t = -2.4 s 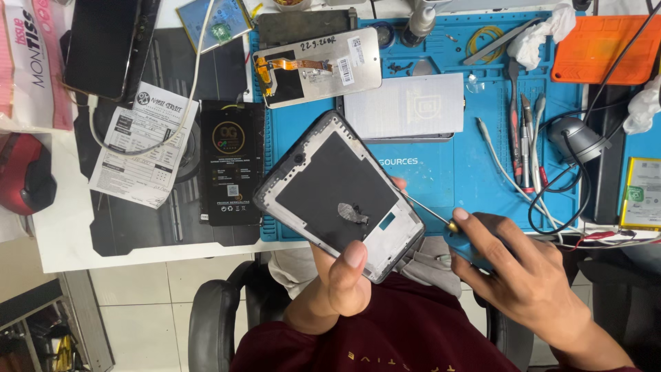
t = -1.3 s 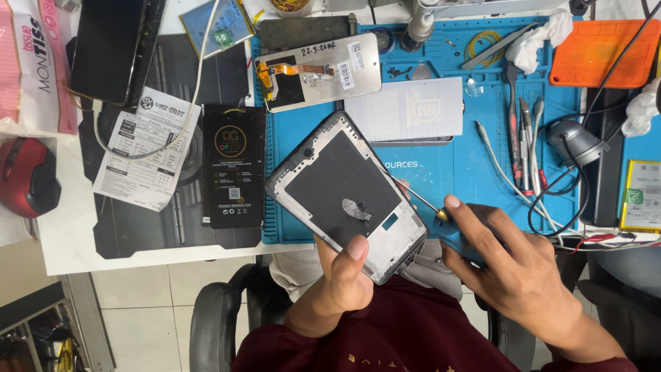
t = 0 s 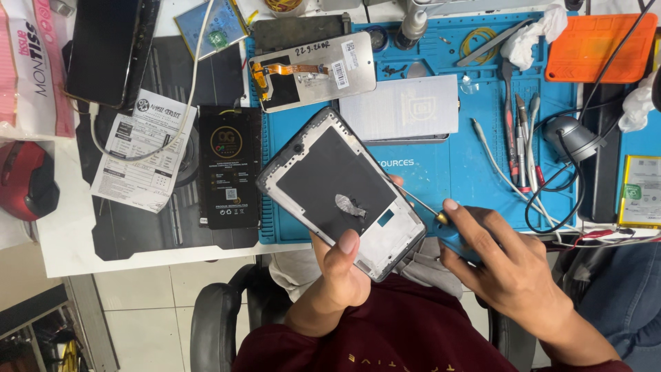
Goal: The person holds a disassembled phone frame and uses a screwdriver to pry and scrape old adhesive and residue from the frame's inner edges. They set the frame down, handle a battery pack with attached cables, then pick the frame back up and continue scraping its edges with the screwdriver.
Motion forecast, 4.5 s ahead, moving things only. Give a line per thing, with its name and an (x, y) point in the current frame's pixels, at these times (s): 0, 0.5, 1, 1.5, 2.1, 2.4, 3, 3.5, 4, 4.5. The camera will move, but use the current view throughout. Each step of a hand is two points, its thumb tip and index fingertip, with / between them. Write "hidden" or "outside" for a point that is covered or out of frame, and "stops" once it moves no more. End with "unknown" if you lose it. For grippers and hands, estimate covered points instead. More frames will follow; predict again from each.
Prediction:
disassembled phone frame: (340, 193) (333, 193) (336, 191) (336, 191) (332, 145) (324, 151) (325, 146) (313, 135) (314, 140) (310, 141)
blue-handled screwdriver tool: (458, 232) (463, 246) (462, 238) (462, 239) (436, 199) (423, 189) (427, 190) (428, 198) stops
left hand: (355, 237)/(365, 173) (347, 238)/(358, 170) (349, 236)/(360, 171) (351, 235)/(358, 168) (334, 170)/(350, 126) (282, 154)/(312, 93) (274, 145)/(319, 90) (261, 154)/(319, 101) (256, 159)/(320, 102) (255, 161)/(319, 108)
right hand: (446, 245)/(451, 202) (454, 251)/(460, 214) (453, 247)/(455, 209) (453, 247)/(458, 211) (430, 213)/(430, 166) (419, 201)/(420, 155) (422, 201)/(425, 157) (423, 209)/(424, 167) stops

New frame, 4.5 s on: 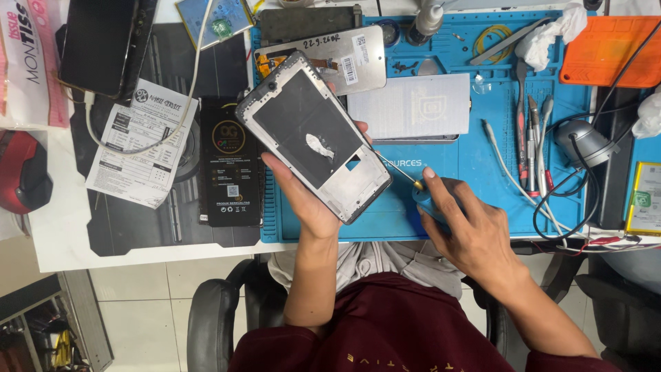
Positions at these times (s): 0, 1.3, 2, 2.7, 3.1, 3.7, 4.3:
disassembled phone frame: (314, 137) (317, 140) (326, 141) (294, 142) (301, 144) (309, 144) (292, 147)
blue-handled screwdriver tool: (431, 199) (429, 201) (432, 198) (432, 212) (433, 209) (429, 206) (453, 217)
left hand: (257, 157)/(323, 104) (262, 150)/(327, 103) (272, 146)/(322, 93) (237, 163)/(279, 99) (244, 163)/(288, 100) (252, 159)/(302, 100) (233, 163)/(285, 100)
right hand: (425, 211)/(429, 169) (423, 211)/(428, 170) (425, 208)/(434, 166) (427, 224)/(426, 186) (427, 222)/(427, 181) (423, 216)/(426, 175) (444, 224)/(454, 184)

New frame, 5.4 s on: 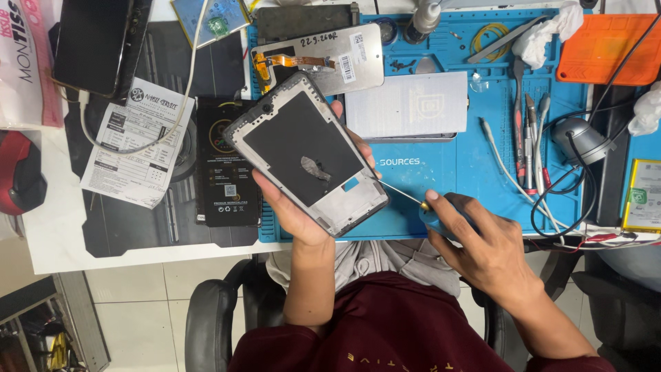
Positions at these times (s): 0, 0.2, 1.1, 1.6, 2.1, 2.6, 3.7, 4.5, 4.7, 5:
disassembled phone frame: (306, 154) (307, 154) (289, 158) (292, 159) (296, 155) (300, 152) (310, 150) stops
blue-handled screwdriver tool: (439, 218) (439, 216) (437, 232) (450, 240) (453, 239) stops
left hand: (249, 174)/(312, 108) (250, 173)/(311, 108) (231, 184)/(303, 109) (234, 186)/(319, 115) (237, 175)/(318, 106) (243, 172)/(303, 105) (251, 162)/(311, 103) stops
right hand: (433, 226)/(432, 192) (432, 223)/(432, 187) (426, 244)/(430, 200) (441, 255)/(440, 209) (444, 254)/(442, 209) (446, 249)/(442, 208) (451, 242)/(448, 204) (450, 247)/(444, 208) (449, 249)/(444, 209) (450, 253)/(443, 212)

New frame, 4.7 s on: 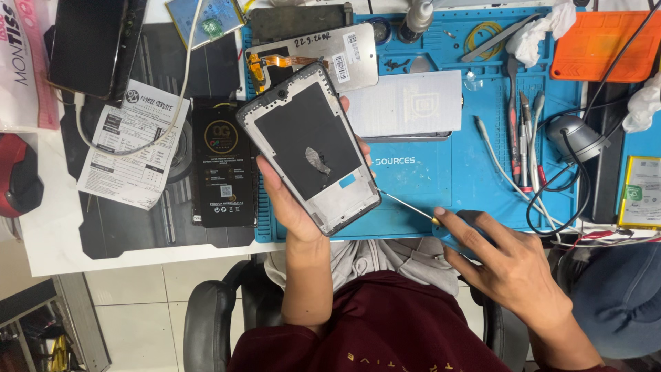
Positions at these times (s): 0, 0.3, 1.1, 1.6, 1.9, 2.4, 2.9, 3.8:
left hand: (252, 160)/(309, 102) (250, 159)/(309, 102) (261, 160)/(321, 105) (257, 154)/(318, 102) (260, 152)/(318, 100) (263, 151)/(322, 100) (260, 152)/(317, 101) (262, 147)/(319, 99)

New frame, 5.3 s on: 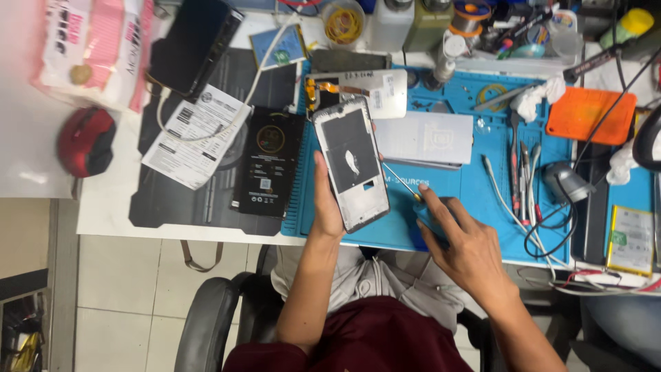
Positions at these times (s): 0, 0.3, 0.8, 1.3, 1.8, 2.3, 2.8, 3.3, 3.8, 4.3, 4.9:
disassembled phone frame: (351, 165) (356, 159) (356, 146) (355, 155) (358, 166) (355, 170) (364, 174) (367, 174) (364, 173) (368, 178) (360, 181)
blue-handled screwdriver tool: (429, 214) (431, 207) (430, 200) (430, 206) (435, 216) (431, 216) (435, 218) (436, 212) (435, 221) (434, 207) (442, 223)
left hand: (315, 151)/(363, 128) (320, 145)/(371, 124) (317, 137)/(368, 119) (315, 150)/(370, 129) (315, 165)/(377, 140) (313, 169)/(375, 146) (325, 172)/(386, 154) (329, 177)/(389, 159) (326, 178)/(387, 160) (330, 182)/(394, 173) (320, 189)/(386, 168)
right hand: (423, 227)/(423, 186) (425, 220)/(426, 179) (423, 210)/(429, 166) (422, 216)/(431, 174) (428, 224)/(436, 182) (423, 223)/(433, 183) (426, 223)/(438, 183) (428, 217)/(439, 176) (426, 225)/(438, 185) (425, 212)/(439, 169) (433, 221)/(446, 188)

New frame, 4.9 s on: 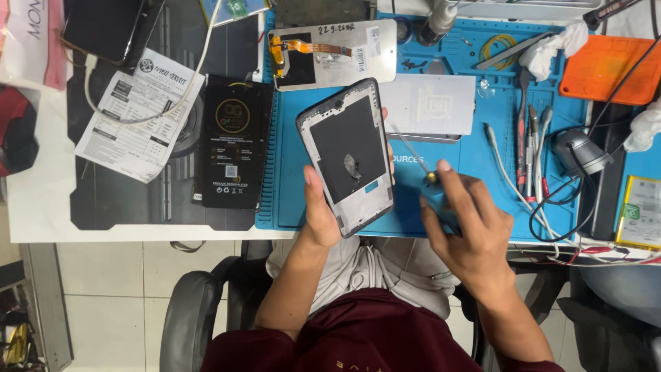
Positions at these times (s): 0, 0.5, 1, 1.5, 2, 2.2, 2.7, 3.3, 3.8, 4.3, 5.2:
disassembled phone frame: (346, 157) (356, 166) (352, 181) (356, 192) (340, 196) (343, 194) (337, 192) (332, 196) (327, 204) (323, 208) (326, 211)
blue-handled screwdriver tool: (438, 198) (433, 186) (433, 192) (432, 192) (427, 205) (426, 200) (465, 177) (486, 159) (495, 157) (495, 159) (490, 165)
left hand: (302, 169)/(376, 139) (315, 180)/(387, 153) (314, 195)/(383, 168) (322, 217)/(380, 151) (299, 213)/(358, 150) (303, 209)/(360, 151) (290, 185)/(374, 160) (285, 174)/(369, 170) (289, 178)/(361, 172) (289, 176)/(360, 174) (290, 180)/(362, 178)
right hand: (428, 196)/(443, 161) (423, 188)/(438, 148) (423, 193)/(434, 155) (425, 198)/(437, 160) (419, 210)/(424, 177) (418, 203)/(423, 166) (456, 182)/(443, 145) (480, 163)/(458, 144) (481, 156)/(456, 145) (483, 158)/(454, 153) (474, 165)/(455, 157)

